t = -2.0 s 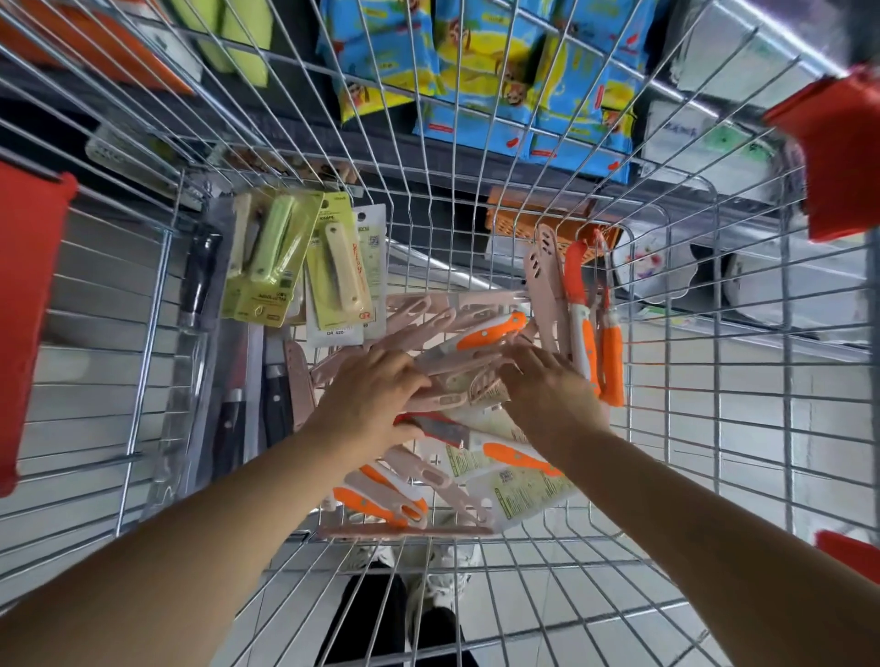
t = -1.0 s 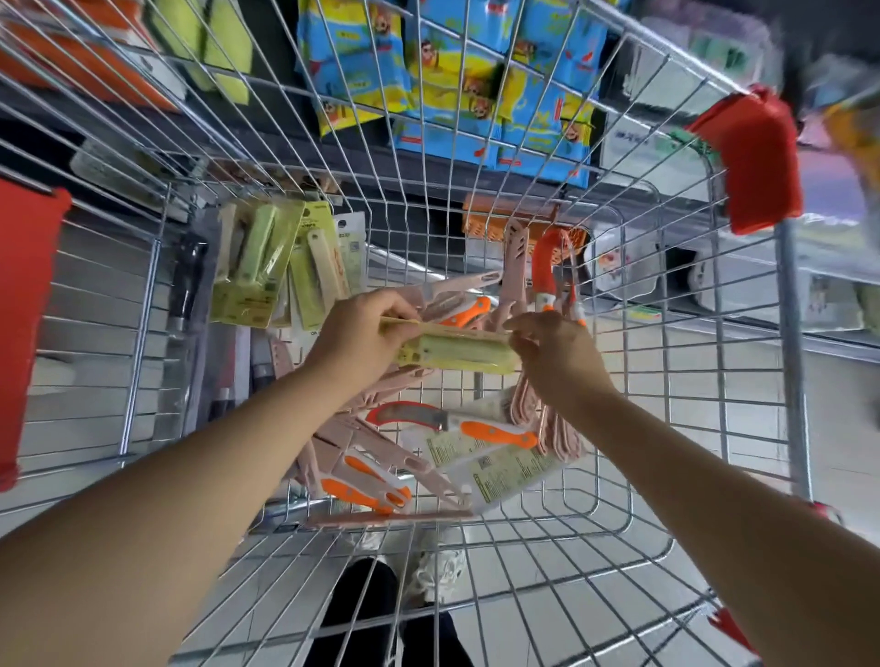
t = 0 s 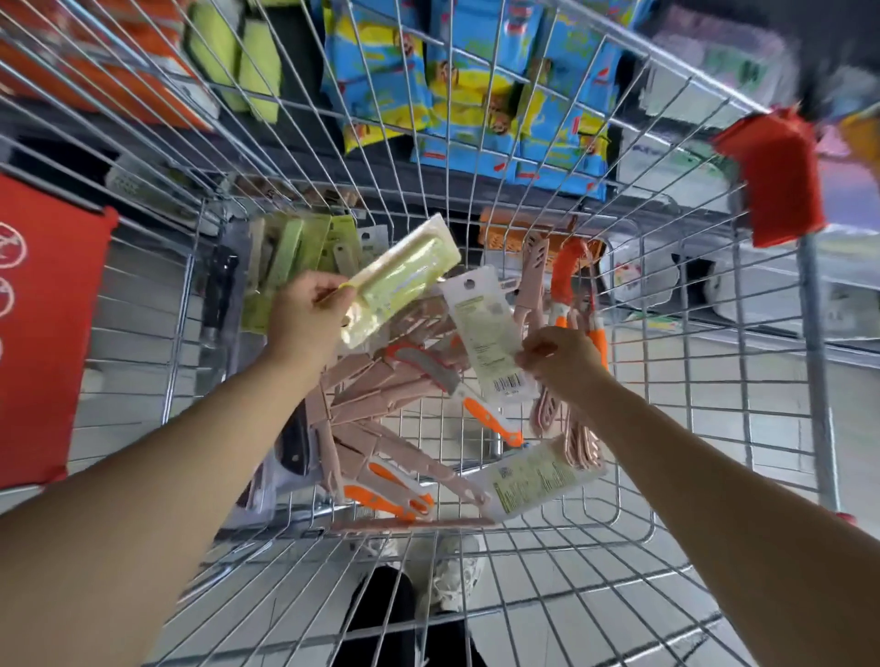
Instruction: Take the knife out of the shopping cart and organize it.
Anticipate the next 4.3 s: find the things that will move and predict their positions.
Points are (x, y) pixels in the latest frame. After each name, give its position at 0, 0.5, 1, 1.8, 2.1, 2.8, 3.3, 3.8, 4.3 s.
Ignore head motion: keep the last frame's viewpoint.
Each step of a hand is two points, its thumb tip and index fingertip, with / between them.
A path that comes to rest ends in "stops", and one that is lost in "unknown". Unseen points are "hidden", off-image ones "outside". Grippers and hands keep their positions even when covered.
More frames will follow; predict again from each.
green carded folding knife: (399, 279) (268, 260) (269, 273) stops
carded knife with white barcode back: (487, 334) (354, 280) (348, 267) stops
carded knife with white barcode back: (533, 477) (533, 477) (533, 477) (522, 476) (493, 391) (311, 280) stops
orange-handled curved knife: (458, 391) (458, 391) (458, 391) (458, 391) (458, 391) (445, 396) (504, 338) (594, 321) (606, 320)
left hand: (350, 288)/(347, 278) (225, 278)/(220, 278) (354, 346)/(354, 312) (421, 443)/(423, 415) (355, 327)/(361, 310) (306, 349)/(286, 305) (386, 374)/(382, 336) (477, 379)/(476, 347) (543, 352)/(536, 330)
right hand: (514, 360)/(517, 357) (382, 311)/(374, 296) (502, 340)/(488, 340) (539, 456)/(532, 436) (511, 399)/(521, 393) (464, 391)/(477, 372) (512, 385)/(531, 375) (582, 329)/(597, 349) (584, 364)/(588, 373)

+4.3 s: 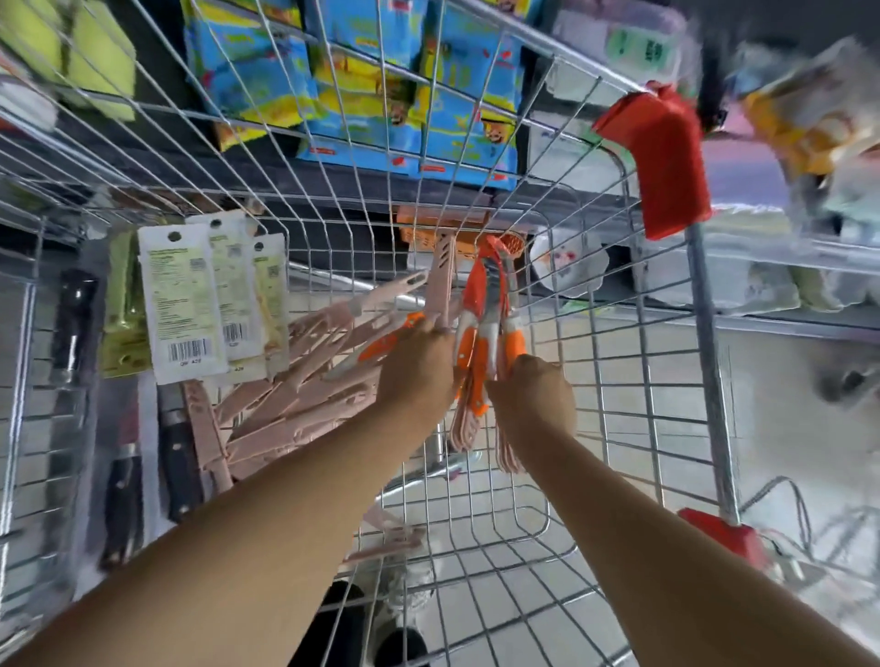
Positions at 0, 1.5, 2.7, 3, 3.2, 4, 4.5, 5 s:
orange-handled curved knife: (510, 325) (494, 326) (508, 329) (516, 331) (513, 330) (515, 337) (525, 296) (603, 278)
orange-handled curved knife: (469, 319) (469, 319) (469, 319) (469, 319) (472, 345) (463, 359) (512, 305) (602, 288)
orange-handled curved knife: (481, 344) (481, 344) (481, 344) (481, 344) (481, 344) (478, 342) (502, 345) (538, 349)
left hand: (459, 358)/(452, 336) (461, 361)/(442, 372) (473, 377)/(464, 397) (445, 380)/(454, 367) (415, 385)/(429, 368) (399, 380)/(412, 363) (412, 368)/(425, 358) (494, 382)/(515, 357)
right hand: (501, 369)/(508, 377) (511, 360)/(517, 356) (537, 369)/(525, 373) (526, 386)/(512, 367) (481, 372)/(486, 350) (466, 379)/(491, 379) (483, 333)/(488, 347) (561, 306)/(557, 327)

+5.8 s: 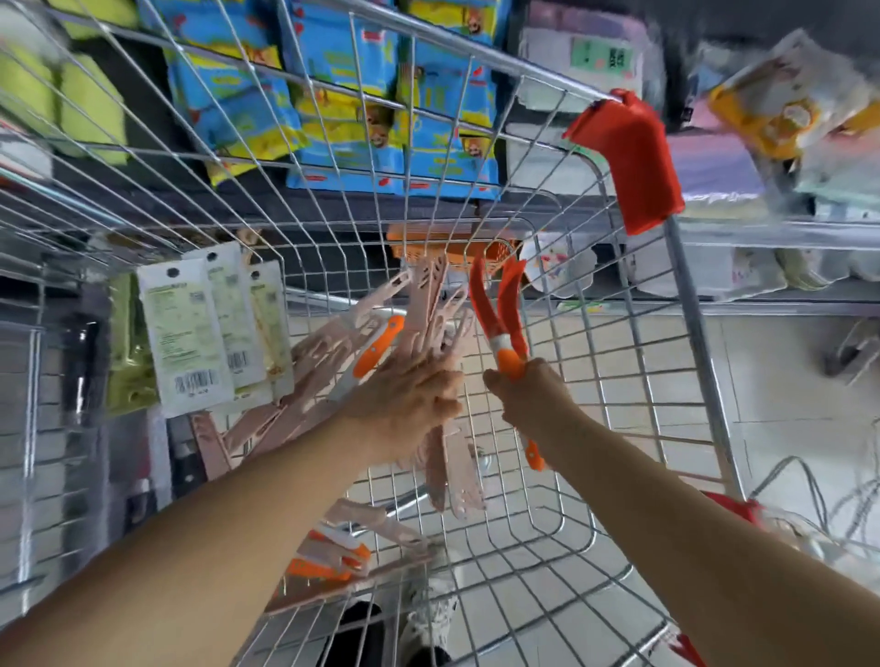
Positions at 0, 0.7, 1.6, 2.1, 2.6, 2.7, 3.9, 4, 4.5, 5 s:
orange-handled curved knife: (498, 341) (473, 348) stops
orange-handled curved knife: (366, 362) (366, 362) (384, 363) (497, 350) (479, 355) stops
pink sheathed paring knife: hidden hidden hidden hidden hidden (316, 445) (364, 387) (390, 369) hidden hidden
pink sheathed paring knife: hidden hidden hidden hidden hidden hidden (208, 475) (208, 475) (215, 491) (270, 451)
left hand: (439, 409)/(460, 394) (320, 400)/(302, 365) (302, 374)/(296, 347) (400, 444)/(395, 411) (285, 474)/(290, 415) (266, 466)/(275, 413) (245, 485)/(222, 477) (237, 482)/(215, 481) (200, 509)/(220, 464) (196, 514)/(216, 467)
right hand: (484, 366)/(505, 375) (399, 347)/(379, 324) (434, 370)/(408, 346) (501, 367)/(504, 385) (323, 497)/(324, 475) (305, 523)/(308, 490) (402, 419)/(411, 420) (409, 401)/(413, 396) (228, 512)/(264, 493) (308, 465)/(322, 471)

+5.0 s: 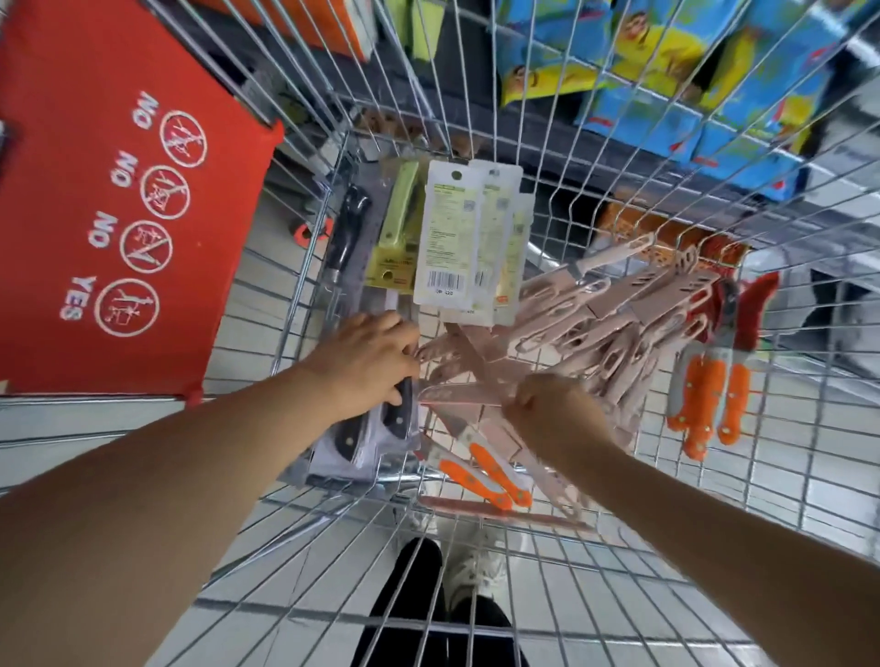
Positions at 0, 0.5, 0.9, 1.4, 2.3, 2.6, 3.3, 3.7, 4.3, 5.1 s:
carded knife with white barcode back: (494, 234) (494, 234) (494, 234) (494, 234) (494, 234) (494, 234) (494, 234) (494, 234) (496, 212) (475, 208)
carded knife with white barcode back: (450, 235) (450, 235) (450, 235) (450, 235) (450, 235) (450, 235) (450, 235) (450, 235) (448, 210) (425, 196)
orange-handled curved knife: (484, 459) (484, 459) (474, 443) (510, 442) (754, 363) (737, 371) (760, 367) stops
orange-handled curved knife: (462, 476) (462, 476) (462, 476) (455, 472) (587, 365) (669, 364) (715, 346) stops
pink sheathed paring knife: (484, 369) (575, 358) (575, 358) (575, 358) hidden hidden hidden hidden hidden hidden
left hand: (406, 396)/(424, 363) (450, 415)/(460, 382) (435, 437)/(439, 396) (437, 463)/(438, 426) (651, 324)/(629, 317) (726, 303)/(692, 317) (508, 352)/(498, 313) (458, 335)/(497, 283) (488, 313)/(535, 281) (449, 311)/(497, 276)
right hand: (512, 395)/(517, 406) (506, 439)/(513, 431) (482, 449)/(478, 421) (512, 451)/(526, 440) (733, 388)/(750, 415) (739, 395)/(740, 417) (668, 374)/(657, 340) (563, 367)/(547, 340) (569, 362)/(575, 339) (640, 304)/(608, 280)

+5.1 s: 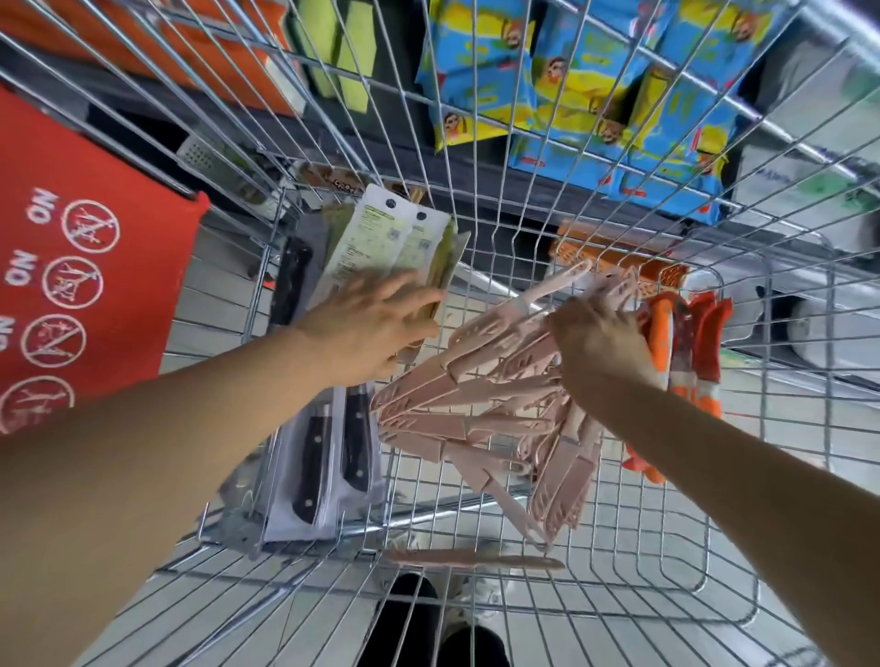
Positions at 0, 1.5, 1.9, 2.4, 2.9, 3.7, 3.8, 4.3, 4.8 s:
carded knife with white barcode back: (417, 254) (410, 276) stops
pink sheathed paring knife: hidden hidden (485, 412) (484, 406) (466, 351) (507, 389) stops
pink sheathed paring knife: (495, 492) (495, 492) (495, 492) (484, 481) (568, 475) (574, 384) (574, 384) (574, 384) hidden
pink sheathed paring knife: (474, 558) (474, 558) (474, 558) (474, 558) (474, 558) (474, 558) (465, 556) (508, 484) (578, 377)
left hand: (398, 359)/(444, 320) (415, 412)/(412, 386) (456, 416)/(458, 375) (472, 406)/(452, 391) (467, 368)/(448, 373) (465, 435)/(455, 406) (468, 437)/(458, 406) (463, 395)/(451, 383) (461, 347)/(438, 319)
right hand: (582, 338)/(552, 315) (607, 392)/(585, 375) (564, 410)/(545, 403) (495, 492)/(505, 467) (572, 476)/(573, 469) (509, 531)/(510, 516) (500, 557)/(495, 535) (542, 494)/(537, 486) (624, 430)/(620, 408)

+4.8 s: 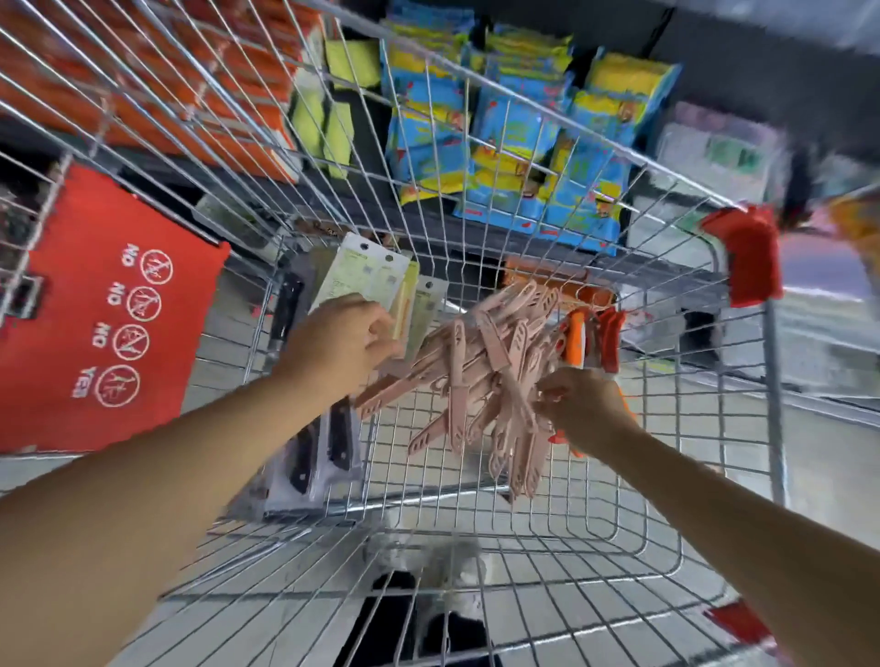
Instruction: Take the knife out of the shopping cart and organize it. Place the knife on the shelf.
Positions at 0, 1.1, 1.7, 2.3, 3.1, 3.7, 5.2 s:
green carded folding knife: (318, 288) (318, 288) (318, 288) (318, 288) (318, 288) (345, 283) (290, 204)
carded knife with white barcode back: (386, 289) (386, 289) (386, 289) (383, 298) (378, 299) (408, 306) (357, 224)
carded knife with white barcode back: (351, 279) (351, 279) (351, 279) (351, 282) (370, 295) (404, 304) (346, 226)
carded folding knife pack: (424, 319) (424, 319) (424, 319) (417, 312) (419, 322) (468, 311) (499, 276)
pink sheathed paring knife: (506, 369) (501, 411) hidden hidden hidden hidden hidden
left hand: (407, 340)/(392, 323) (105, 340)/(99, 279) (287, 268)/(268, 256) (350, 311)/(323, 287) (376, 318)/(373, 296) (390, 305)/(374, 290) (342, 269)/(320, 255)
right hand: (535, 403)/(534, 389) (494, 331)/(499, 295) (410, 275)/(432, 260) (389, 309)/(427, 303) (406, 314)/(413, 308) (453, 303)/(452, 297) (481, 260)/(486, 250)

